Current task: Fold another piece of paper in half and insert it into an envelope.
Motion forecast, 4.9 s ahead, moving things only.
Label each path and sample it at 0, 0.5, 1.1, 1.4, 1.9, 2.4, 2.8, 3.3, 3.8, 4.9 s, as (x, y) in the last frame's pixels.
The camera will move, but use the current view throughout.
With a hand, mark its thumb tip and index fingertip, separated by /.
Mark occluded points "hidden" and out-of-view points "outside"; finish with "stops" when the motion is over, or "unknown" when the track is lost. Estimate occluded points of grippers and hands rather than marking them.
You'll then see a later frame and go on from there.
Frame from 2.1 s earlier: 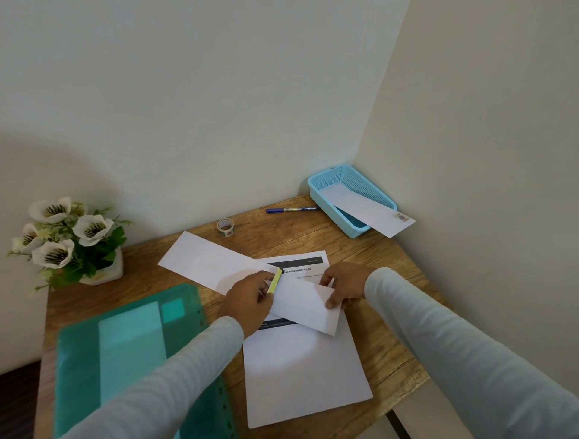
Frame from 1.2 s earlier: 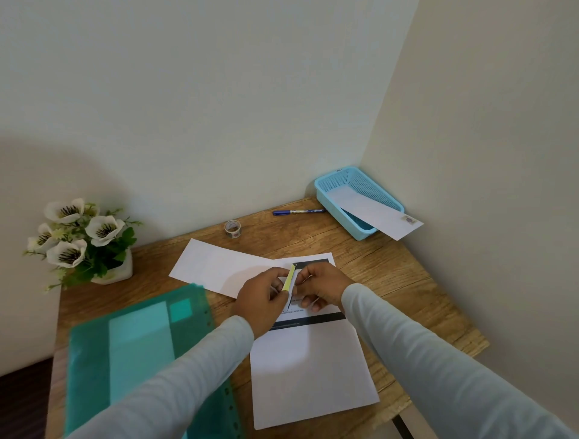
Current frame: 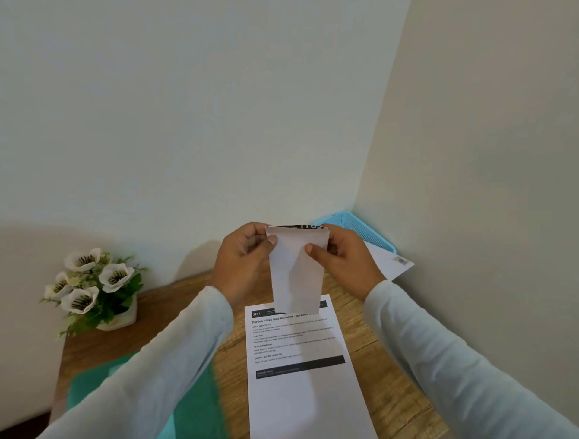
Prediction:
white envelope: (297, 270) (292, 280) (291, 283) (287, 283) (302, 298) (307, 341) (305, 348) (336, 349) (277, 340) (323, 344)
left hand: (274, 239)/(279, 234) (272, 244)/(271, 235) (273, 244)/(278, 238) (273, 242)/(277, 241) (259, 244)/(262, 245) (252, 331)/(244, 348) (257, 339)/(261, 330) (253, 339)/(246, 314) (257, 336)/(258, 310) (252, 378)/(254, 343)
right hand: (308, 245)/(305, 238) (307, 252)/(306, 241) (304, 243)/(304, 235) (302, 240)/(300, 241) (299, 260)/(304, 253) (305, 315)/(299, 307) (306, 326)/(298, 314) (272, 360)/(257, 329) (279, 332)/(261, 307) (269, 361)/(252, 336)

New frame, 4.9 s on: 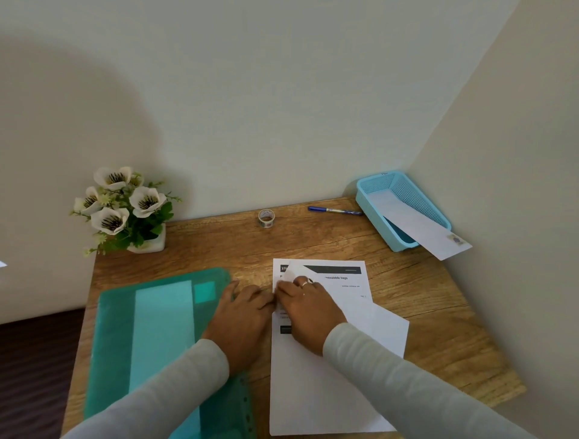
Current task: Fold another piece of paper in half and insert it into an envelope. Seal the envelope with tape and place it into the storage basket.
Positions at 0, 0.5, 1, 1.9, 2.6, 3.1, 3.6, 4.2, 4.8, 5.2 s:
white envelope: (351, 310) (363, 307) (363, 305) (333, 305) (294, 296) stops
small roll of patterned tape: (266, 218) (266, 218) (266, 218) (266, 218) (266, 218) (266, 218) (266, 227) (306, 261) (310, 263) (311, 265)
left hand: (274, 328)/(280, 294) (282, 298)/(287, 273) (275, 316)/(281, 289) (278, 297)/(287, 282) (237, 288)/(237, 277) (255, 236)/(261, 228) (262, 226)/(265, 223) (304, 260)/(304, 267) (307, 269)/(310, 267) (308, 271)/(310, 271)
right hand: (293, 315)/(278, 288) (299, 304)/(290, 267) (302, 304)/(289, 271) (347, 281)/(335, 277) (331, 290)/(333, 272) (331, 294)/(335, 273) (333, 296)/(335, 275) (302, 269)/(308, 254) (315, 269)/(315, 255) (317, 270)/(317, 261)

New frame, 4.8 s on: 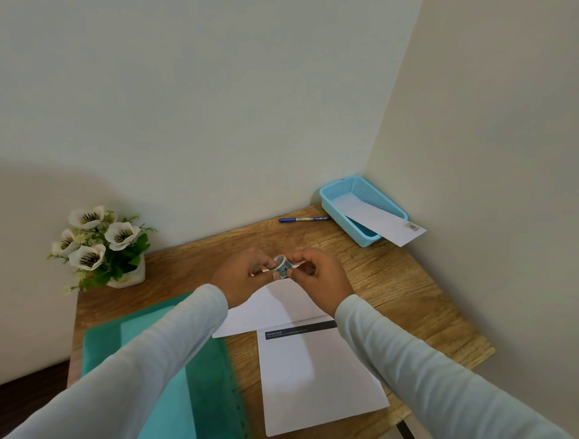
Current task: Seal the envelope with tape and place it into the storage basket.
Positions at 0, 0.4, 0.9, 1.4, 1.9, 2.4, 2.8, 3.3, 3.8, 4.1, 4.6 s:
white envelope: (274, 306) (274, 306) (274, 306) (274, 306) (274, 306) (274, 306) (274, 306) (274, 306) (274, 306) (289, 302) (253, 301)
small roll of patterned tape: (281, 266) (282, 268) (284, 270) (284, 271) (285, 274) (283, 273) (283, 274) (253, 267) (226, 247) stops
teal stamp-like piece of tape: hidden hidden hidden hidden hidden hidden (287, 275) (291, 277) (312, 272) (333, 277) (317, 280)
left hand: (279, 272)/(282, 270) (280, 274)/(282, 273) (278, 280)/(285, 274) (278, 278)/(282, 275) (279, 282)/(284, 278) (278, 280)/(282, 278) (276, 281)/(280, 276) (248, 271)/(248, 266) (227, 248)/(222, 242) (290, 280)/(289, 269) (308, 293)/(308, 275)
right hand: (287, 272)/(285, 259) (289, 272)/(287, 264) (292, 267)/(290, 265) (294, 267)/(292, 264) (295, 269)/(292, 269) (290, 275)/(290, 268) (294, 267)/(291, 269) (300, 270)/(297, 273) (319, 269)/(320, 269) (336, 277)/(340, 275) (324, 276)/(323, 274)

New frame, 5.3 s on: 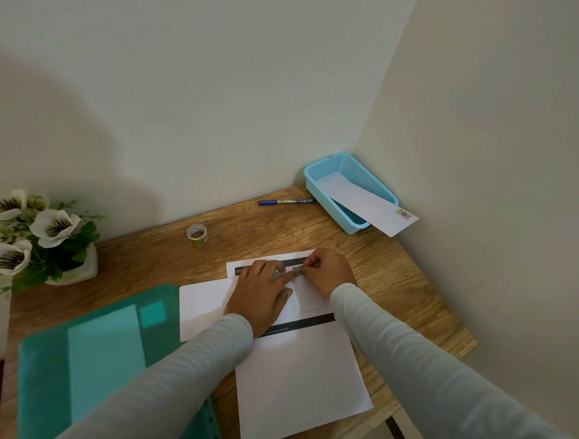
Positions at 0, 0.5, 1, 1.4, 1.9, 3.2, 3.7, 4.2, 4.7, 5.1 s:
white envelope: (226, 296) (226, 296) (226, 296) (226, 296) (226, 296) (226, 296) (226, 296) (226, 296) (226, 296) (276, 293)
left hand: (289, 285)/(291, 270) (290, 285)/(291, 269) (289, 286)/(287, 267) (290, 286)/(286, 271) (290, 285)/(288, 270) (290, 286)/(287, 271) (290, 285)/(287, 270) (290, 285)/(288, 271) (290, 286)/(286, 271) (281, 298)/(275, 265)
right hand: (306, 265)/(305, 264) (308, 263)/(315, 265) (303, 271)/(313, 270) (295, 269)/(311, 270) (302, 262)/(315, 268) (293, 264)/(313, 263) (303, 267)/(316, 269) (295, 270)/(313, 268) (305, 264)/(315, 269) (297, 281)/(313, 267)

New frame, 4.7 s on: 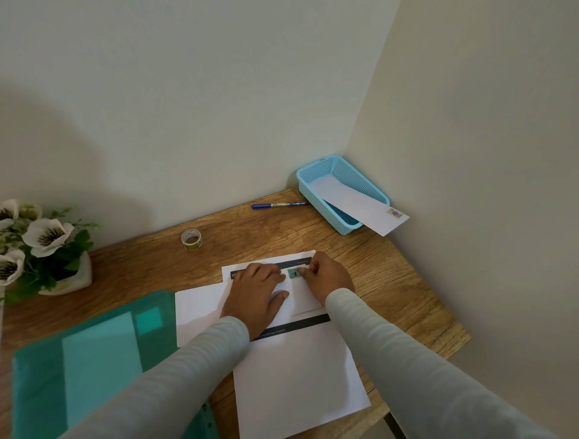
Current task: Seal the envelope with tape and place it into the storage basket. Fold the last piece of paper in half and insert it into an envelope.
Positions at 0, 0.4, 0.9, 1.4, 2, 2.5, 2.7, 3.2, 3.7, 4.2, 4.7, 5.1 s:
white envelope: (223, 300) (273, 295) (259, 301) (281, 246) (330, 229) (370, 213) (366, 206) stops
printed sheet of paper: (287, 334) (287, 334) (287, 334) (287, 334) (287, 334) (287, 334) (287, 334) (287, 334) (287, 334) (287, 334) (289, 335) (290, 353)
teal stamp-like piece of tape: (295, 272) (295, 272) (303, 273) (343, 241) (393, 238) (416, 229) (403, 212) stops
left hand: (286, 288)/(282, 274) (278, 300)/(271, 268) (245, 281)/(248, 273) (216, 233)/(212, 221) (260, 201)/(258, 226) (291, 222)/(288, 237) (285, 227)/(283, 241) (272, 260)/(269, 253) (269, 303)/(257, 263) (291, 307)/(280, 268) (262, 300)/(246, 254) (258, 294)/(255, 257)
right hand: (300, 266)/(311, 270) (293, 283)/(309, 268) (300, 273)/(306, 260) (346, 241)/(345, 239) (406, 239)/(400, 238) (427, 232)/(423, 233) (421, 231)/(427, 227) (377, 240)/(379, 238) (268, 327)/(270, 287) (294, 288)/(304, 254) (291, 300)/(294, 248) (302, 280)/(298, 249)

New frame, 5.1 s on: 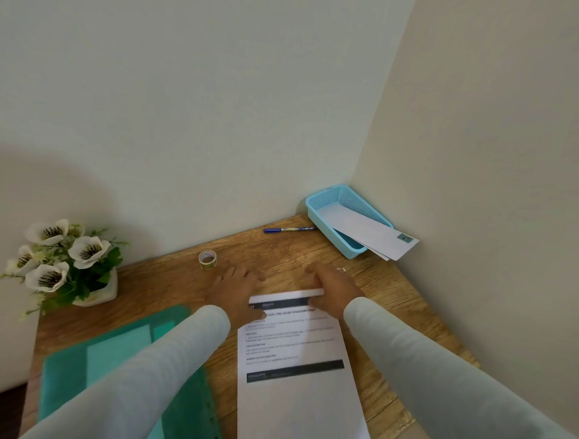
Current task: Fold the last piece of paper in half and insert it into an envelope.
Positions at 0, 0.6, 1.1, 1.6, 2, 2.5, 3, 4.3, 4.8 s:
printed sheet of paper: (295, 372) (297, 382) (293, 341) (294, 346) (293, 344) (291, 342) (296, 343) (286, 324) (288, 324)
left hand: (266, 313)/(264, 278) (266, 326)/(266, 301) (260, 279)/(269, 271) (282, 317)/(282, 292) (268, 303)/(261, 273) (267, 304)/(260, 273) (274, 310)/(268, 277) (271, 306)/(267, 276) (263, 306)/(253, 274)
right hand: (308, 301)/(305, 271) (309, 331)/(306, 296) (316, 284)/(316, 281) (301, 317)/(305, 289) (299, 317)/(310, 285) (299, 308)/(308, 277) (307, 308)/(316, 271) (293, 311)/(297, 284) (312, 307)/(321, 277)

